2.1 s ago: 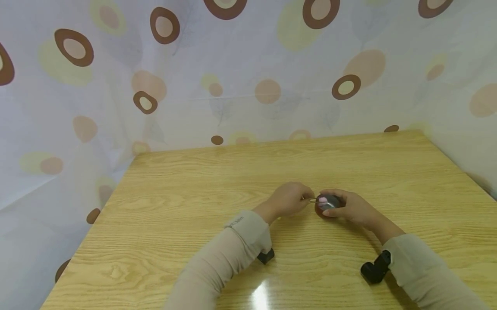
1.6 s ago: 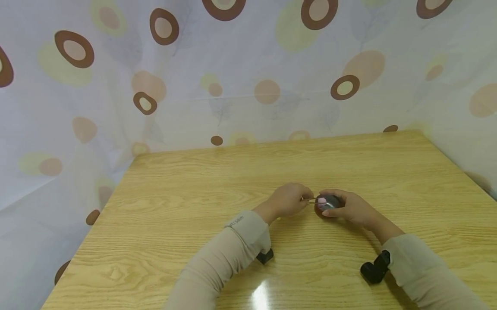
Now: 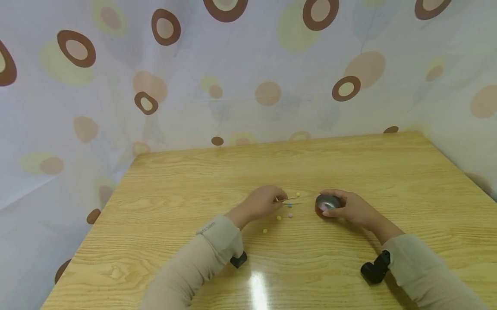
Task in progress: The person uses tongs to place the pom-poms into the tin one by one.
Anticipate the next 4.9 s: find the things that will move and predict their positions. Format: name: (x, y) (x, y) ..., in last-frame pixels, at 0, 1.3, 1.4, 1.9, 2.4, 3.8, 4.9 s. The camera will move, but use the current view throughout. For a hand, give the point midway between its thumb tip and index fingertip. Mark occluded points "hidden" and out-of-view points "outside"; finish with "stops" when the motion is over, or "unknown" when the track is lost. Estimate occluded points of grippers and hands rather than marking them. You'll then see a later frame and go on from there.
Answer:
small metal tongs: (287, 201) (260, 216) (258, 216) (255, 223) (255, 229) (256, 229) (261, 223)
left hand: (289, 200) (265, 214) (265, 215) (261, 219) (260, 227) (259, 228) (263, 221)

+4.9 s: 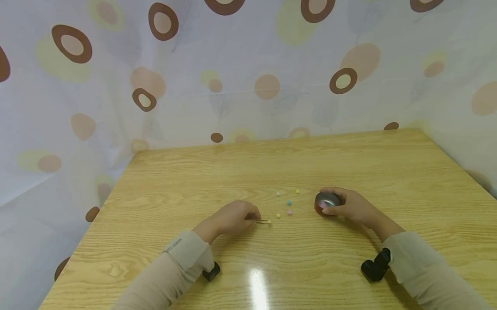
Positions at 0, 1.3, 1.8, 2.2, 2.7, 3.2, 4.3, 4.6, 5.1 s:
small metal tongs: (260, 221) (292, 204) (304, 198) (309, 197) (310, 198) (306, 197) (280, 191) (275, 192) (271, 194)
small yellow pom-pom: (269, 222) (300, 204) (313, 197) (318, 197) (320, 202) stops
left hand: (262, 219) (292, 203) (304, 197) (309, 195) (310, 195) (306, 195) (283, 191) (277, 191) (274, 193)

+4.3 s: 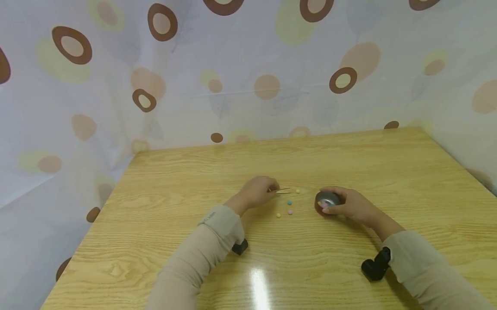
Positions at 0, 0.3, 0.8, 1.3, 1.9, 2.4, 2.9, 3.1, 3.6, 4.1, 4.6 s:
small metal tongs: (280, 191) (275, 192) (271, 194) (271, 195) (270, 195) (273, 194) (286, 193) (293, 191) (308, 193) stops
small pale cream pom-pom: hidden (278, 193) (278, 193) (278, 194) (277, 194) (281, 193) (296, 191) (303, 189) (318, 191) (322, 191) (322, 195)
left hand: (282, 190) (277, 191) (274, 192) (273, 194) (273, 194) (275, 193) (288, 191) (295, 190) (308, 191) stops

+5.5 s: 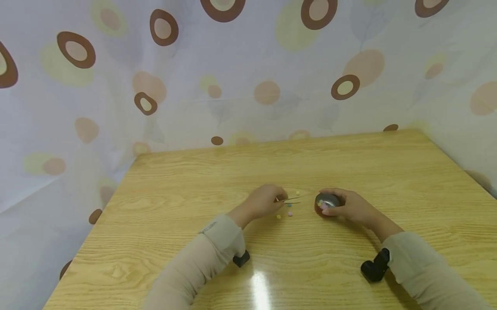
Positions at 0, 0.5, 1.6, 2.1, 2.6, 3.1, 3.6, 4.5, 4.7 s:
small metal tongs: (289, 201) (281, 206) (269, 214) (269, 216) (270, 216) (270, 215) (277, 210) (300, 199) (303, 200)
small yellow pom-pom: (279, 217) (279, 217) (279, 217) (278, 217) (278, 217) (279, 215) (285, 209) (309, 199) (313, 199)
left hand: (290, 200) (283, 205) (272, 212) (271, 214) (272, 214) (273, 212) (278, 208) (300, 199) (303, 199)

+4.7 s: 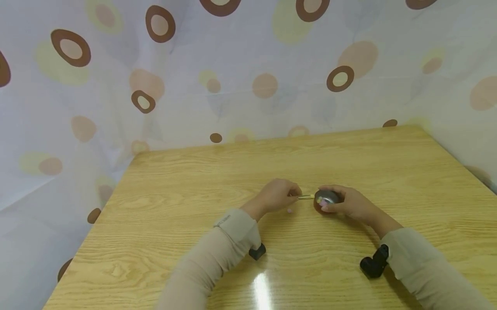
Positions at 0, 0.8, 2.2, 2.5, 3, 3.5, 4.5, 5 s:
small metal tongs: (303, 197) (310, 196) (291, 195) (287, 197) (280, 201) (279, 201) (291, 196) (302, 194)
small blue pom-pom: (289, 202) (289, 202) (289, 202) (289, 202) (289, 202) (288, 201) (301, 195) (312, 193)
left hand: (302, 196) (311, 193) (292, 193) (287, 195) (283, 198) (282, 200) (294, 194) (303, 193)

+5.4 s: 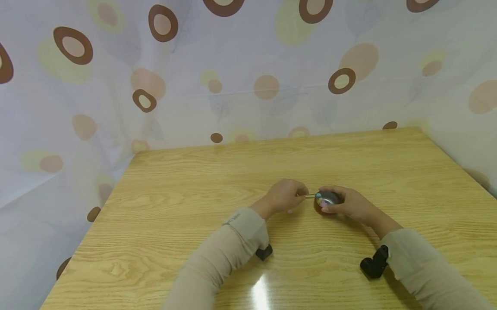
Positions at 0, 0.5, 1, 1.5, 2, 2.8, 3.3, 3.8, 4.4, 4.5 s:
small metal tongs: (308, 196) (310, 196) (305, 196) (290, 201) (284, 206) (281, 210) (280, 211) (283, 206) (295, 197) (298, 196)
small pink pom-pom: (290, 211) (290, 211) (290, 211) (290, 211) (290, 211) (290, 211) (289, 211) (291, 206) (304, 196) (307, 195)
left hand: (309, 194) (311, 194) (305, 195) (292, 199) (286, 203) (282, 209) (281, 209) (283, 203) (295, 195) (298, 194)

